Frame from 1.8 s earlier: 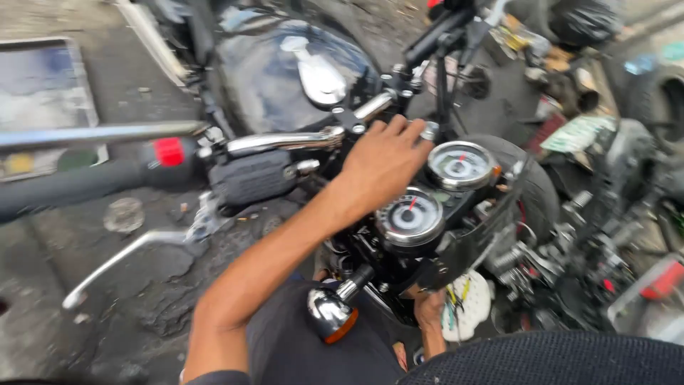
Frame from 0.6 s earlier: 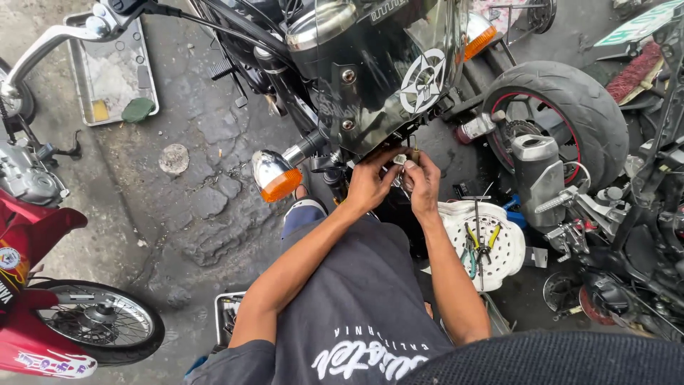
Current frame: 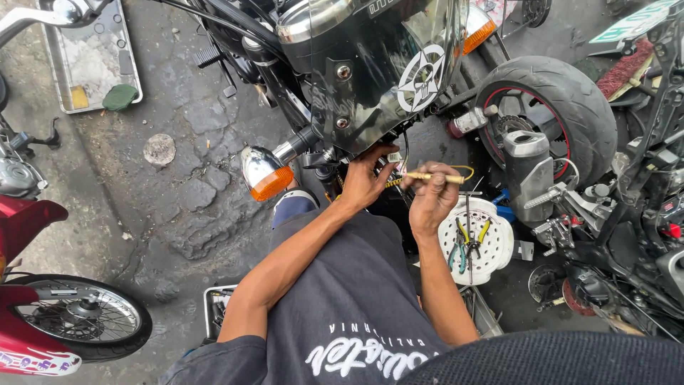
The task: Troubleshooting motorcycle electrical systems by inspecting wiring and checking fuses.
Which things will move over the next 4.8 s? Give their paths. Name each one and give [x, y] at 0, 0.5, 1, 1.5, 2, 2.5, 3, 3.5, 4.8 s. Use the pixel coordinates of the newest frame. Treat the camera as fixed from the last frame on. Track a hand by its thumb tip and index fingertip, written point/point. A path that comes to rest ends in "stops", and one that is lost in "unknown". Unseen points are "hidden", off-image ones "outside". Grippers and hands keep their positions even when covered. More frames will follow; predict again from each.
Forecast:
brass test light with yellow coiled cord: [433, 176] [421, 178] [420, 178] [418, 174] [419, 174] [419, 172] [444, 180] [366, 158] [396, 150]
white wiring connector: [394, 157] [392, 158] [391, 159] [390, 160] [390, 160] [392, 159] [388, 151] hidden [385, 170]
left hand: [396, 161]/[398, 148] [394, 162]/[395, 150] [394, 162]/[397, 150] [392, 162]/[395, 152] [392, 164]/[395, 153] [394, 163]/[397, 152] [375, 204]/[378, 167] [338, 218]/[337, 201] [289, 107]/[294, 63]
right hand: [445, 174]/[434, 165] [405, 167]/[416, 170] [400, 164]/[408, 168] [399, 165]/[406, 167] [400, 163]/[407, 166] [402, 162]/[410, 165] [437, 179]/[438, 171] [365, 165]/[363, 146] [373, 149]/[374, 149]

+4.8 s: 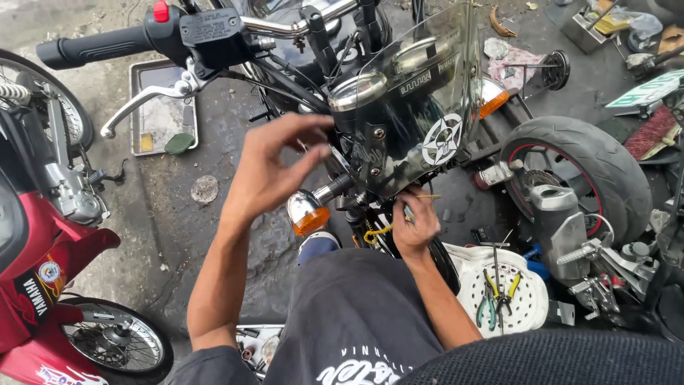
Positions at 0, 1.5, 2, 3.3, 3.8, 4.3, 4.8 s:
brass test light with yellow coiled cord: [419, 197] [398, 200] [403, 200] [315, 175] [315, 175] [315, 175] hidden
white wiring connector: [408, 213] [393, 214] [392, 221] hidden hidden hidden hidden
motorcycle key with black strap: hidden [366, 46] [297, 67] [78, 188] [23, 107] [84, 32] outside
left hand: [334, 159]/[341, 128] [363, 50]/[363, 46] [272, 51]/[271, 29] [159, 213]/[158, 202] [93, 153]/[99, 122] [70, 107]/[84, 90] [76, 88]/[85, 87]
right hand: [399, 194]/[399, 195] [393, 209]/[391, 198] [392, 222]/[386, 209] [128, 206]/[140, 201] [140, 142]/[144, 143] [148, 68]/[154, 70] [197, 18]/[195, 23]

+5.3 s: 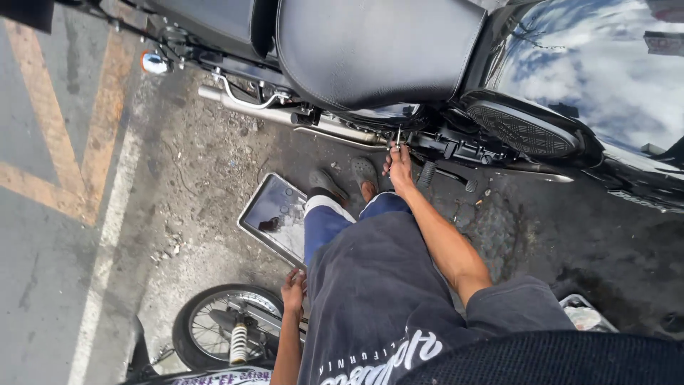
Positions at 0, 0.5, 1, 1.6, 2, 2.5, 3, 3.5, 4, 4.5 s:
motorcycle key with black strap: [398, 144] [399, 144] [398, 142] [402, 137] [399, 141] [401, 137] [391, 131] [370, 135] [365, 167] [362, 166]
left hand: [302, 271]/[300, 267] [288, 242]/[290, 234] [289, 240]/[291, 237] [294, 247]/[295, 242] [288, 247]/[288, 241] [299, 208]/[292, 200] [332, 129]/[328, 126] [333, 106]/[328, 95] [336, 107]/[332, 96] [336, 115]/[329, 99]
right hand: [392, 147]/[387, 144] [393, 148]/[389, 144] [393, 137]/[394, 137] [398, 134]/[396, 136] [403, 134]/[391, 138] [400, 132]/[391, 138] [404, 131]/[394, 138] [402, 131]/[389, 134] [396, 137]/[390, 136] [392, 139]/[396, 151]

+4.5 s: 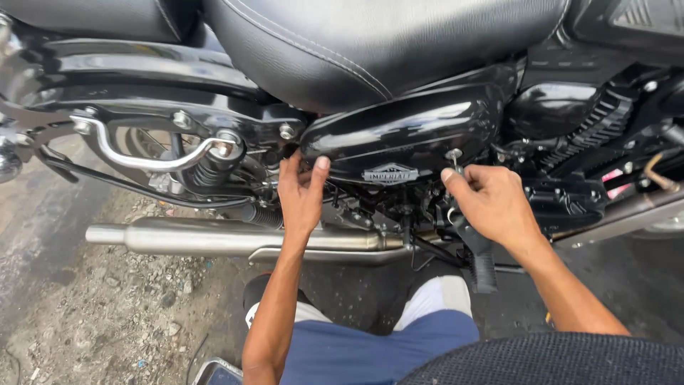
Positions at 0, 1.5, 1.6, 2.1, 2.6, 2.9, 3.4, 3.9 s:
motorcycle key with black strap: [457, 173] [580, 144] [553, 119] [525, 92] [517, 99] [518, 98] [509, 117] [529, 216]
glossy black Imperiale side cover: [404, 137] [403, 150] [405, 152] [398, 156] [400, 152] [404, 149] [396, 166] [389, 248]
left hand: [328, 164]/[309, 152] [315, 185]/[347, 158] [313, 185]/[350, 158] [304, 182]/[280, 157] [314, 157]/[292, 134] [306, 152]/[301, 139] [314, 185]/[302, 164] [284, 265]/[284, 213]
right hand: [449, 174]/[463, 199] [547, 140]/[544, 141] [536, 119]/[531, 101] [506, 96]/[503, 78] [492, 107]/[496, 94] [493, 108]/[497, 94] [488, 126]/[492, 117] [493, 222]/[497, 216]

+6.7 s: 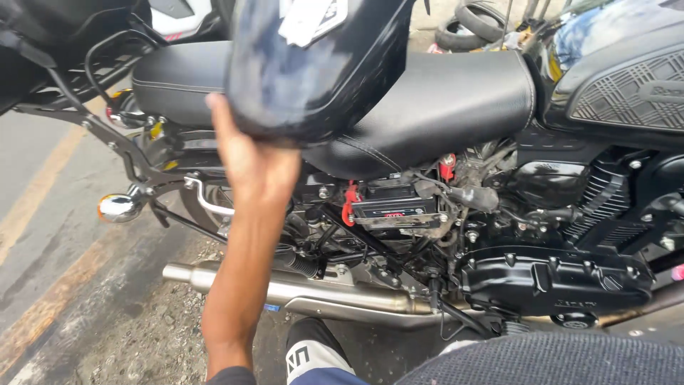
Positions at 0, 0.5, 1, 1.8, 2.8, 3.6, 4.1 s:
motorcycle key with black strap: hidden hidden [452, 372] outside stops
glossy black Imperiale side cover: [315, 64] [320, 63] [316, 82] [307, 104] stops
gray rubber wiring harness boot: [476, 199] [476, 199] [476, 199] [476, 199] [443, 242] [429, 226] [436, 225]
left hand: [211, 97]/[246, 64] [231, 76]/[257, 59] [244, 97]/[277, 111] [374, 231]/[376, 236] [439, 240]/[471, 221] [458, 229]/[442, 215] [460, 227]/[448, 214]

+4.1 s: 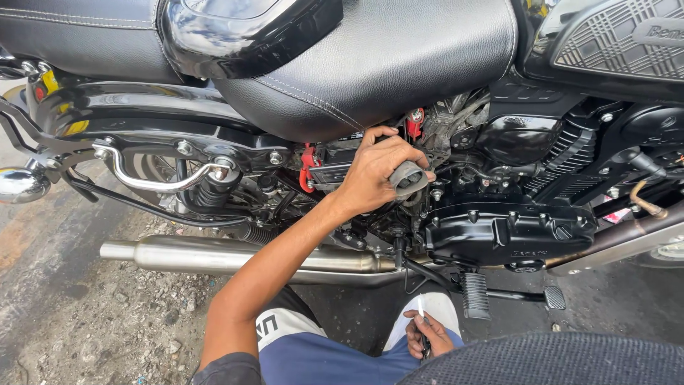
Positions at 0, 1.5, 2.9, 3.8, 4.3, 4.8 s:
gray rubber wiring harness boot: [408, 178] [407, 189] [420, 191] [460, 106] [457, 143] [363, 217]
left hand: [433, 179]/[421, 165] [431, 179]/[421, 174] [398, 199]/[429, 199] [438, 120]/[434, 94] [437, 153]/[438, 122] [365, 219]/[378, 190]

